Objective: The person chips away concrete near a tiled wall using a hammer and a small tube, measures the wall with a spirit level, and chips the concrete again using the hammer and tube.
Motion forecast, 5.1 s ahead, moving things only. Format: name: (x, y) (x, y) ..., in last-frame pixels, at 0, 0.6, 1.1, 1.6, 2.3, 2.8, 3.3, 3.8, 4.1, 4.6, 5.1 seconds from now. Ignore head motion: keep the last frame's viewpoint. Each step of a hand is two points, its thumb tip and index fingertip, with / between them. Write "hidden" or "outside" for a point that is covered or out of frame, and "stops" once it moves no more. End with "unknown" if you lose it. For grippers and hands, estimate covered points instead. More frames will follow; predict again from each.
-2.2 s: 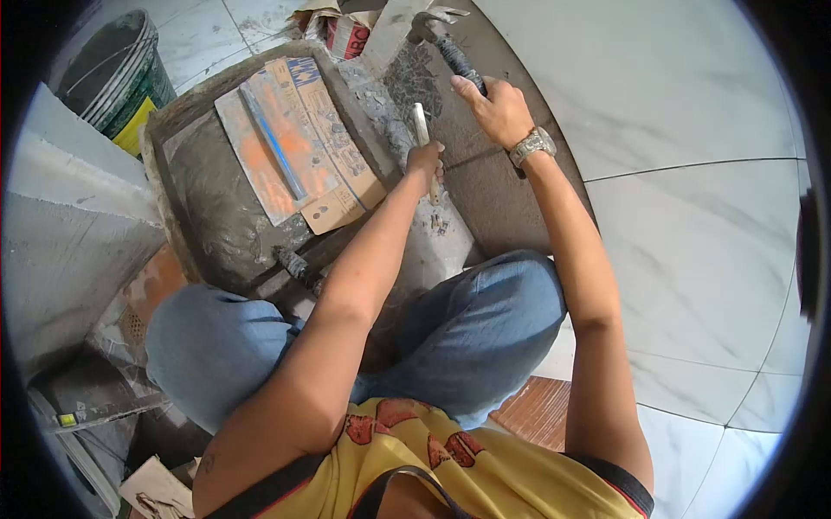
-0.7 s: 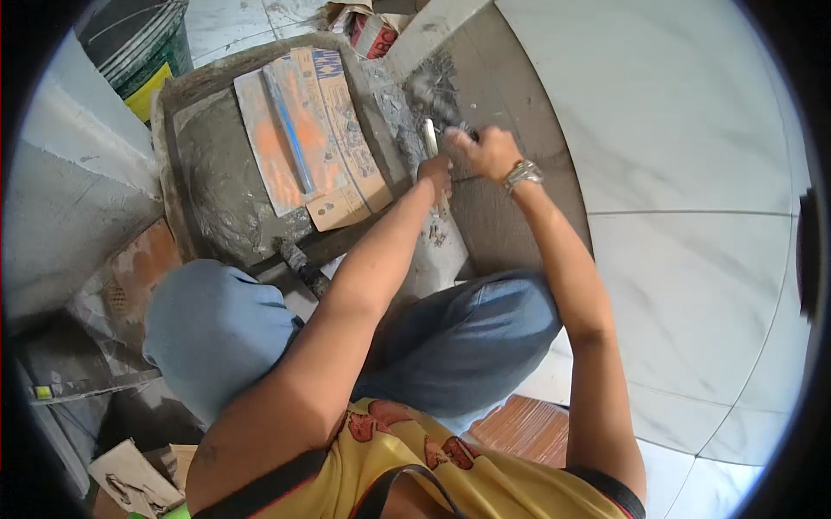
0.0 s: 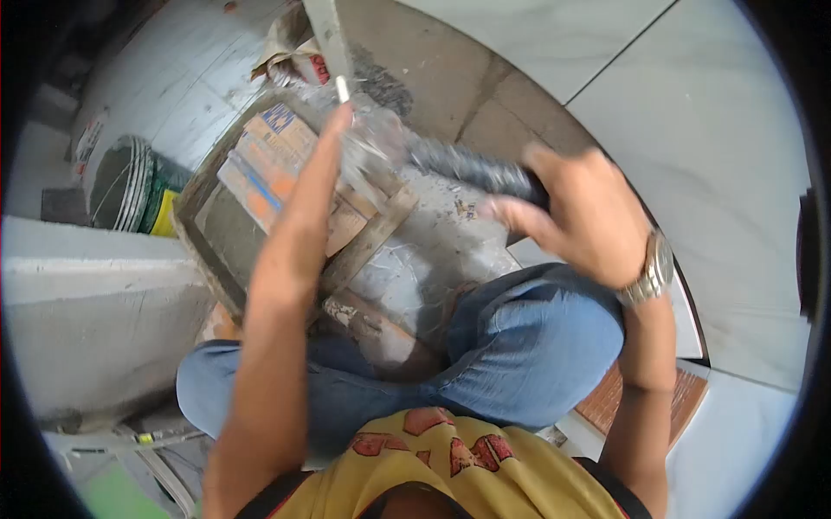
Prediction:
claw hammer with black handle: (461, 165) (465, 257) (446, 272) (440, 265) (430, 255) stops
small white tube: (345, 104) (297, 139) (372, 207) (417, 267) (431, 281) (439, 284) (463, 282) (457, 278) (457, 276) (454, 277) (451, 280)
silver spirit level: (145, 439) (145, 439) (145, 439) (145, 439) (124, 449) hidden outside outside outside outside outside
left hand: (351, 102)/(355, 112) (304, 150)/(298, 145) (371, 221)/(380, 199) (302, 229)/(292, 213) (140, 440)/(136, 440) unknown
right hand: (494, 212)/(542, 196) (480, 280)/(488, 278) (462, 295)/(466, 283) (435, 246)/(424, 252) (437, 272)/(435, 275) (435, 279)/(434, 278) (459, 278)/(459, 279) (454, 274)/(452, 275) (454, 271)/(453, 273) (448, 270)/(445, 272) (446, 279)/(443, 270)

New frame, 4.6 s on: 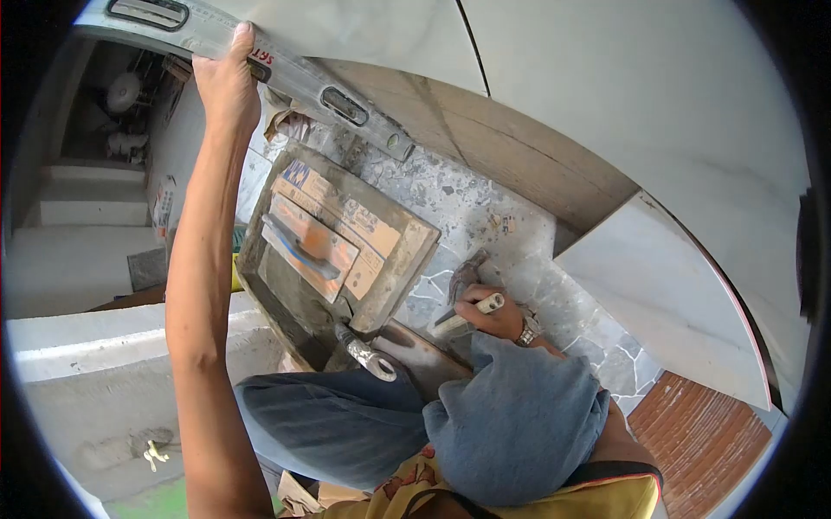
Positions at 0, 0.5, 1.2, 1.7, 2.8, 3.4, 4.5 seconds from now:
silver spirit level: (253, 60) (256, 60) (273, 64) (294, 124) hidden (279, 63) (69, 180)
left hand: (248, 25)/(238, 16) (252, 25)/(243, 17) (272, 18)/(261, 10) (239, 44)/(226, 37) unknown

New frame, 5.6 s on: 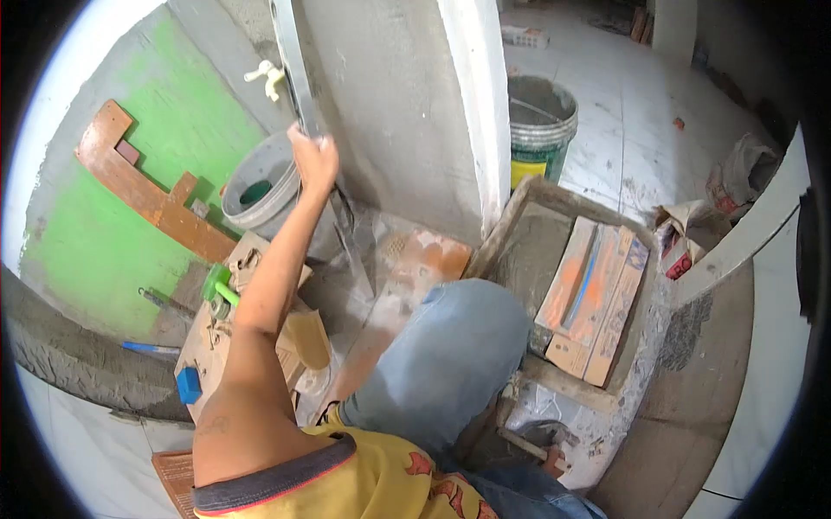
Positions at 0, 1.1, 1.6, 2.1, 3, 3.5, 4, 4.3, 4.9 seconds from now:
claw hammer with black handle: (552, 439) (552, 439) (552, 439) (552, 439) (669, 439) (676, 365) (687, 341) (664, 340) (683, 344)
small white tube: (532, 449) (625, 413) (655, 325) (664, 351) (674, 325) (677, 339) (670, 352) (676, 343) (685, 334)
silver spirit level: (321, 158) (335, 192) stops
left hand: (321, 137)/(299, 123) (610, 410)/(625, 404) (657, 338)/(649, 336) (673, 346)/(668, 351) (681, 323)/(675, 331) (676, 354)/(669, 352) (666, 375)/(667, 364) (667, 365)/(663, 353) (671, 363)/(669, 352)
right hand: (564, 437)/(558, 440) (600, 461)/(605, 452) outside (576, 454)/(580, 454) (648, 434)/(649, 441) (664, 368)/(672, 391) (674, 346)/(685, 365) (661, 350)/(676, 363) (677, 353)/(683, 379)

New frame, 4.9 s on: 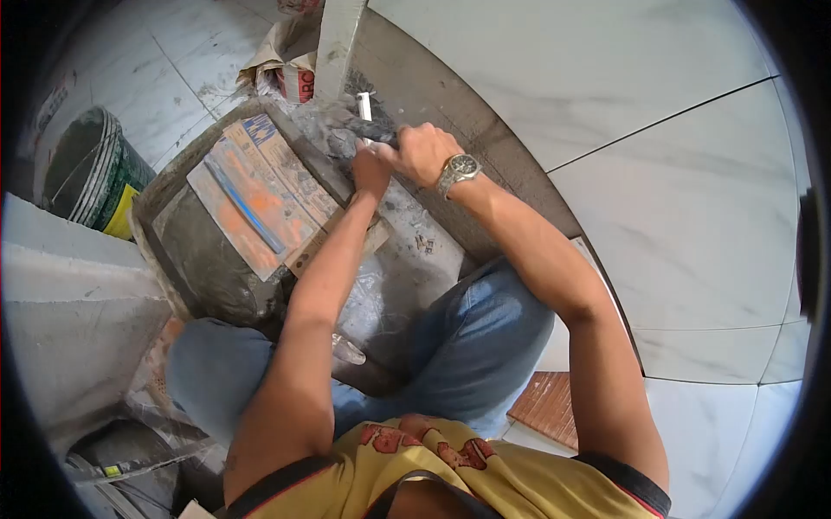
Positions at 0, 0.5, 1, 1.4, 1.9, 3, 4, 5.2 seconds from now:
claw hammer with black handle: (373, 132) (363, 144) (332, 148) (379, 113) (435, 106) (387, 120) (341, 125) (338, 125)
small white tube: (366, 117) (366, 121) (368, 126) (374, 136) (358, 165) (380, 168) (374, 159) (381, 167)
left hand: (383, 145)/(371, 142) (388, 153)/(378, 158) (384, 154)/(376, 154) (391, 141)/(379, 140) (367, 156)/(375, 164) (389, 170)/(379, 174) (381, 170)/(369, 170) (391, 175)/(382, 178)
right hand: (376, 147)/(409, 148) (363, 158)/(400, 156) (342, 169)/(383, 159) (381, 129)/(418, 139) (433, 134)/(451, 141) (394, 141)/(430, 142) (356, 134)/(378, 115) (359, 133)/(380, 111)

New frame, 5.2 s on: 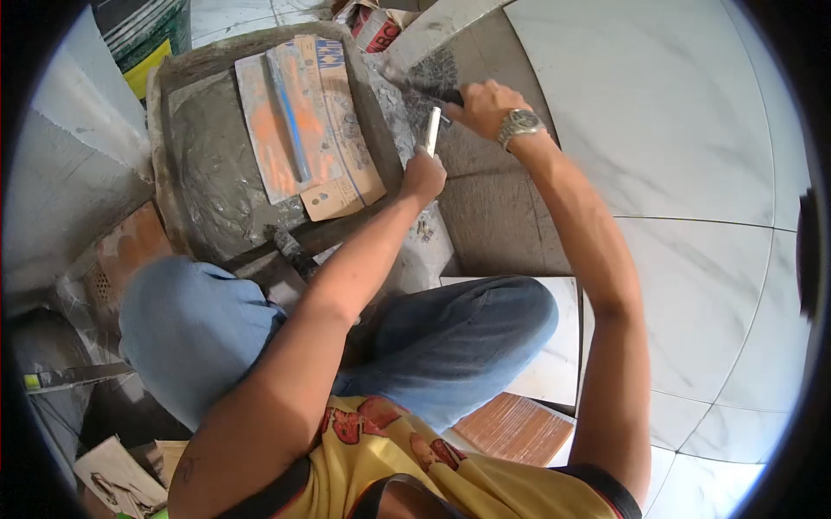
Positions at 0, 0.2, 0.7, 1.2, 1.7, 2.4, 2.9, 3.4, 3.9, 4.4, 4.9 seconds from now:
claw hammer with black handle: (436, 91) (463, 101) (456, 209) (460, 188) (450, 204) (436, 191) (468, 181) (459, 178) (437, 185) (462, 191) (467, 175)
small white tube: (430, 145) (441, 150) (449, 169) (441, 165) (433, 173) (436, 176) (437, 158) (439, 154) (439, 169) (433, 165) (428, 171)
left hand: (437, 156)/(425, 155) (451, 158)/(439, 157) (465, 185)/(451, 184) (444, 185)/(438, 185) (434, 186)/(428, 184) (447, 192)/(444, 192) (444, 189)/(437, 192) (438, 193)/(435, 193) (447, 193)/(443, 192) (436, 194)/(432, 190) (427, 201)/(423, 195)
right hand: (454, 108)/(475, 100) (466, 140)/(484, 147) (476, 229)/(488, 228) (484, 211)/(495, 210) (483, 212)/(492, 212) (471, 210)/(481, 204) (485, 208)/(494, 207) (484, 208)/(492, 203) (475, 206)/(482, 201) (480, 207)/(489, 202) (481, 198)/(490, 199)

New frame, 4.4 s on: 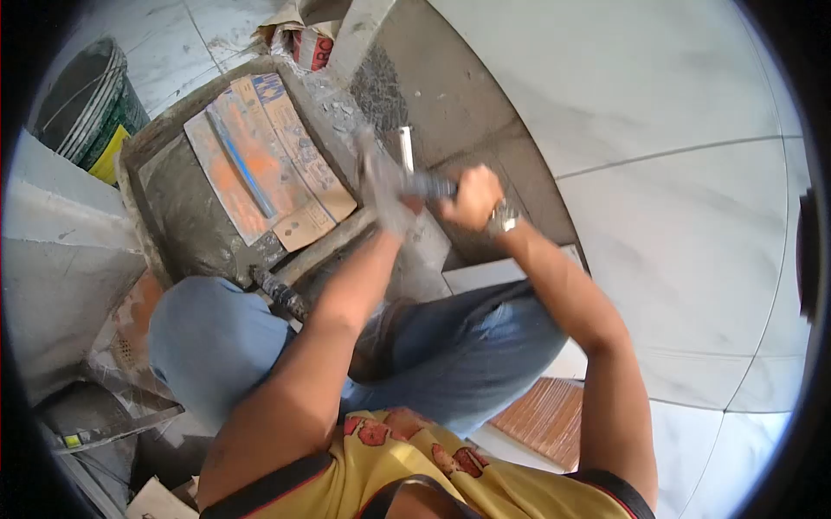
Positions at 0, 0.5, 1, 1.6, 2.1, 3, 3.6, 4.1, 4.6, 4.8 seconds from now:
claw hammer with black handle: (422, 186) (427, 166) (423, 160) (416, 186) (430, 164) (416, 182) (403, 198) (406, 177) (380, 193) (421, 175)
small white tube: (408, 162) (404, 169) (406, 171) (402, 163) (402, 174) (387, 156) (392, 170) (393, 167) (393, 169) (390, 148)
left hand: (417, 190)/(414, 188) (410, 200)/(406, 195) (414, 181)/(410, 184) (406, 179)/(407, 181) (408, 181)/(401, 178) (394, 193)/(390, 192) (402, 190)/(401, 196) (408, 185)/(413, 189) (407, 186)/(412, 190) (401, 179)/(408, 185)
right hand: (445, 197)/(454, 189) (447, 186)/(459, 185) (448, 185)/(458, 181) (435, 190)/(448, 185) (451, 191)/(459, 188) (428, 211)/(434, 207) (425, 220)/(431, 215) (433, 208)/(434, 197) (420, 208)/(427, 199) (436, 202)/(443, 201)

